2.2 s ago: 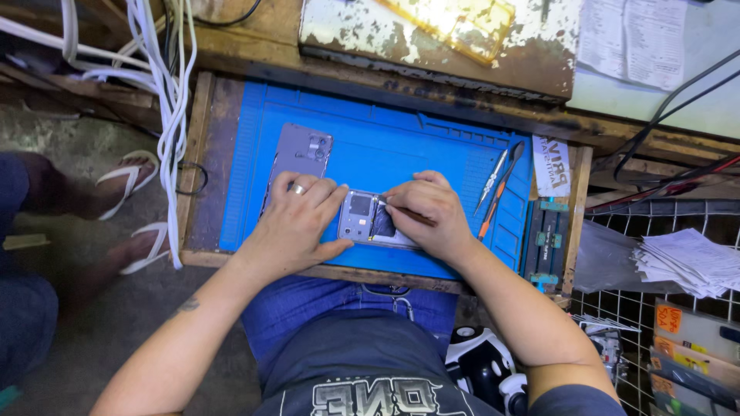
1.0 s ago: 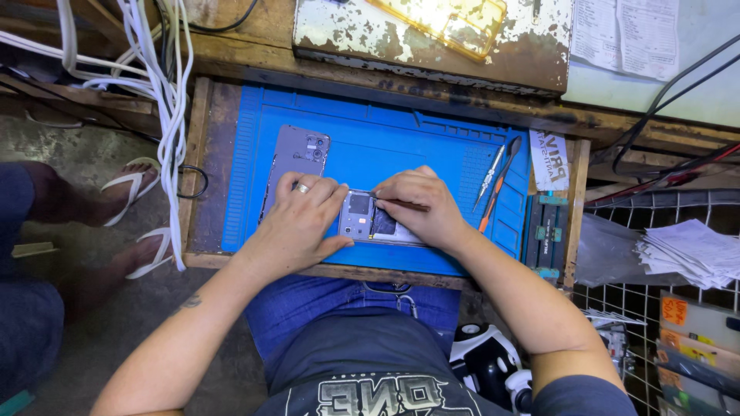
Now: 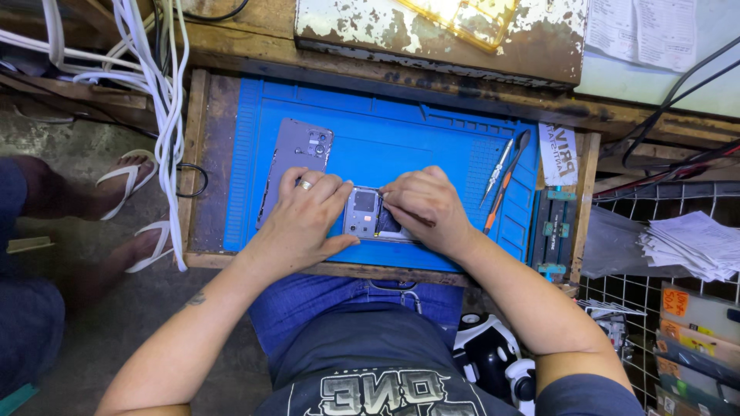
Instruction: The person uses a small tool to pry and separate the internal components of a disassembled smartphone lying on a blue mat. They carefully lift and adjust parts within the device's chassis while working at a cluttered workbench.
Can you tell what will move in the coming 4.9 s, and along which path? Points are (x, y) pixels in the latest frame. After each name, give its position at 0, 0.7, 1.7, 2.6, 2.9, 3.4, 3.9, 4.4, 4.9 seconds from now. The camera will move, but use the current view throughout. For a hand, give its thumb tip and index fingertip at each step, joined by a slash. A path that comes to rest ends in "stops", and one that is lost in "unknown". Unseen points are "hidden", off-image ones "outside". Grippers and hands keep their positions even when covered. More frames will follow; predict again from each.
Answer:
thin copper-handled blade tool: (408, 213) (415, 194) (419, 197) (414, 203) (414, 204) (408, 203) (411, 202) (426, 209) (451, 196)
left hand: (354, 245)/(350, 184) (357, 252)/(348, 188) (371, 192)/(365, 190) (362, 188)/(356, 183) (358, 186)/(351, 182) (371, 189)/(363, 185) (372, 192)/(372, 188) (374, 194)/(374, 186) (370, 189)/(368, 184)
right hand: (388, 207)/(388, 201) (390, 198)/(388, 186) (400, 190)/(400, 180) (394, 200)/(393, 183) (394, 200)/(394, 183) (392, 198)/(390, 177) (393, 186)/(392, 178) (405, 193)/(401, 185) (430, 180)/(431, 171)

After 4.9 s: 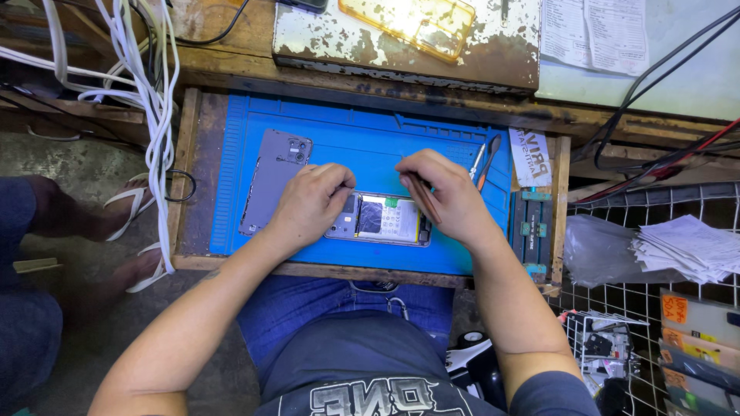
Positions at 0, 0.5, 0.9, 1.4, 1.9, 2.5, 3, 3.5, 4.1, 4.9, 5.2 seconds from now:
thin copper-handled blade tool: (421, 193) (491, 163) (386, 212) (384, 222) (389, 223) (389, 218) (412, 197) (419, 197) (372, 191) (376, 205) (374, 206)
left hand: (350, 191)/(347, 186) (345, 185)/(342, 181) (347, 184)/(344, 178) (344, 181)/(342, 179) (323, 180)/(320, 177) (278, 197)/(279, 189) (292, 314)/(285, 308) (249, 311)/(249, 299) (217, 320)/(207, 328) (334, 241)/(332, 210) (334, 243)/(332, 211)
right hand: (402, 179)/(401, 170) (479, 138)/(479, 131) (368, 244)/(369, 187) (370, 245)/(368, 188) (373, 245)/(370, 189) (375, 242)/(372, 189) (390, 193)/(382, 167) (396, 194)/(379, 172) (357, 195)/(355, 184) (362, 206)/(356, 198) (363, 211)/(354, 201)

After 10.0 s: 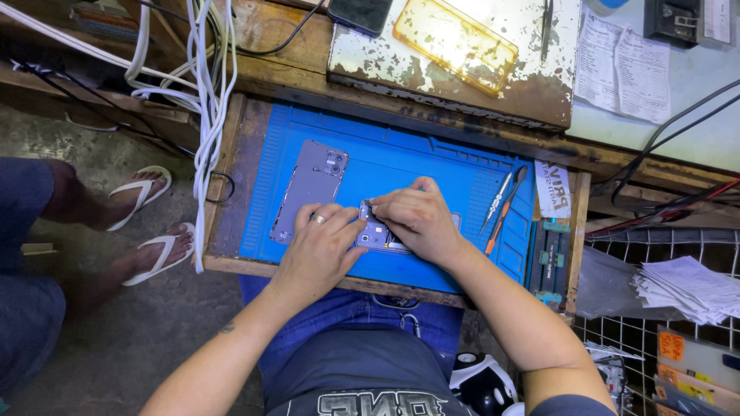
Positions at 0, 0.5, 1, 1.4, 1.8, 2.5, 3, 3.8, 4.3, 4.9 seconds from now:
thin copper-handled blade tool: (397, 222) (398, 221) (396, 217) (467, 208) (413, 225) (428, 197) (593, 301) (489, 242) (485, 243) (476, 234)
left hand: (364, 251)/(363, 221) (362, 252)/(361, 220) (362, 252)/(361, 221) (368, 209)/(366, 197) (361, 203)/(358, 202) (326, 195)/(313, 207) (228, 300)/(218, 290) (379, 253)/(386, 206) (376, 249)/(380, 206) (376, 246)/(380, 198)
right hand: (381, 220)/(378, 213) (382, 219)/(378, 214) (379, 219)/(376, 211) (450, 208)/(447, 194) (397, 227)/(397, 214) (425, 189)/(422, 180) (566, 295)/(572, 277) (477, 240)/(475, 226) (476, 242)/(470, 226) (470, 236)/(460, 222)

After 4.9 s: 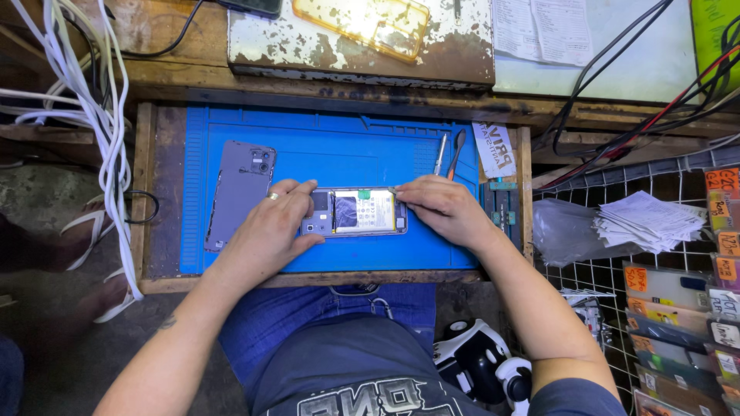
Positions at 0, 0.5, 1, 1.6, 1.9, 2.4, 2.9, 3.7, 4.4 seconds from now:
right hand: (416, 209)/(402, 197) (409, 205)/(398, 193) (405, 205)/(395, 194) (410, 207)/(400, 196) (410, 208)/(400, 197) (410, 209)/(399, 198) (405, 208)/(396, 197) stops

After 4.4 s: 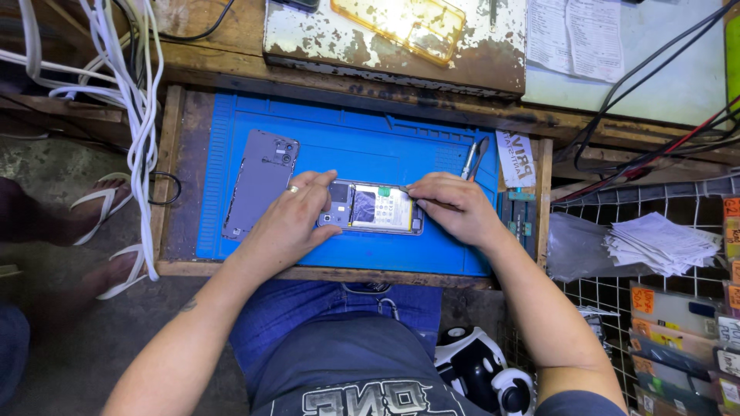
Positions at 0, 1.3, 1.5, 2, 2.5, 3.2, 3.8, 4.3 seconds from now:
thin copper-handled blade tool: (435, 202) (429, 201) (437, 201) (428, 200) (434, 201) (424, 204) (422, 202) (425, 190)
left hand: (337, 232)/(332, 173) (337, 231)/(331, 175) (335, 233)/(330, 177) (336, 233)/(327, 191) (336, 231)/(327, 191) (335, 233)/(322, 205) (337, 232)/(324, 204) (333, 231)/(322, 198)
right hand: (420, 203)/(413, 193) (416, 203)/(409, 193) (420, 204)/(414, 195) (413, 204)/(406, 194) (419, 202)/(411, 193) (411, 206)/(404, 196) (414, 207)/(405, 195) (410, 188)/(406, 177)

